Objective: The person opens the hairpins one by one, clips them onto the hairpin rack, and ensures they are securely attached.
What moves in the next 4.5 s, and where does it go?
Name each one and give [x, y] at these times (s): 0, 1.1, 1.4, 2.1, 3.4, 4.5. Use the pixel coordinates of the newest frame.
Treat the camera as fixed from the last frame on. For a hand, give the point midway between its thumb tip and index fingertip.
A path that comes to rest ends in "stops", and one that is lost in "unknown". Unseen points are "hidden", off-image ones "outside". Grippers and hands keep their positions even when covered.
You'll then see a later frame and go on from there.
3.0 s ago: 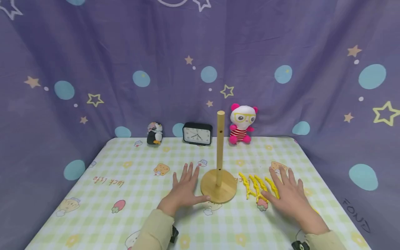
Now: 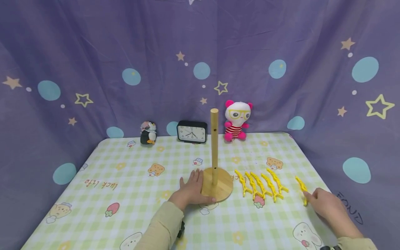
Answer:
yellow hairpin: hidden [288, 172] [274, 168] [235, 166] [218, 176] [218, 176]

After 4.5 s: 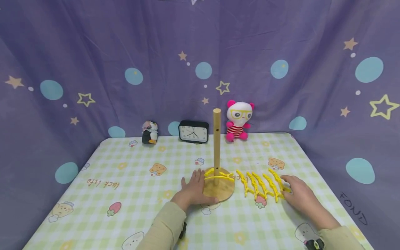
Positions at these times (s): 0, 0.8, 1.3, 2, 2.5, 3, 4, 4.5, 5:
yellow hairpin: [278, 180] [278, 177] [280, 173] [260, 163] [235, 166] [220, 170] [220, 175] stops
right hand: [277, 185] [278, 187] [280, 182] [263, 167] [240, 170] [224, 173] [239, 175] [257, 179] [268, 192]

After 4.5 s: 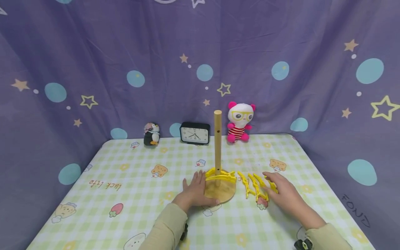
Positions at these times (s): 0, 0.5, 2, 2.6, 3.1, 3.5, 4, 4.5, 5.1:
yellow hairpin: [273, 185] [273, 185] [274, 179] [250, 169] [231, 168] [219, 171] stops
right hand: [258, 180] [269, 193] [273, 187] [253, 174] [234, 171] [223, 172] [228, 174] [250, 182] [260, 191]

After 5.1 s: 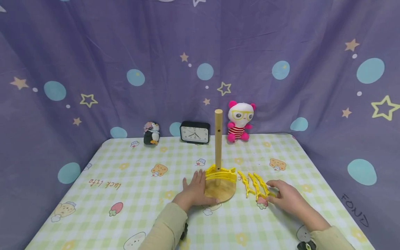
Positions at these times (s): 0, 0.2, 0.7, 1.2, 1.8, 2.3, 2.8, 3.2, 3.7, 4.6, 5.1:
yellow hairpin: [262, 183] [262, 183] [263, 184] [264, 185] [257, 169] [232, 165] [220, 169] stops
right hand: [261, 191] [261, 195] [258, 196] [260, 196] [260, 171] [236, 168] [223, 168] [231, 169] [251, 180] [252, 194] [251, 199]

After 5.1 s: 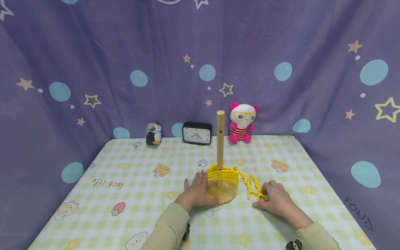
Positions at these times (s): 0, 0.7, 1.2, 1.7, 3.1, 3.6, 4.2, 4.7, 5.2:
yellow hairpin: [258, 186] [257, 186] [260, 181] [252, 164] [222, 167] stops
right hand: [253, 200] [253, 200] [258, 188] [255, 169] [237, 173] [244, 193] [243, 194] [243, 196] [247, 191]

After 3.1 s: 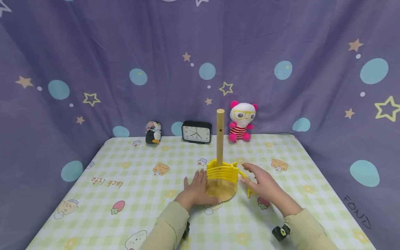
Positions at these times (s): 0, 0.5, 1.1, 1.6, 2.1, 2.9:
yellow hairpin: [247, 183] [247, 183] [247, 183] [247, 182] [250, 181] [248, 157]
right hand: [237, 172] [244, 192] [243, 193] [243, 195] [247, 190] [254, 161]

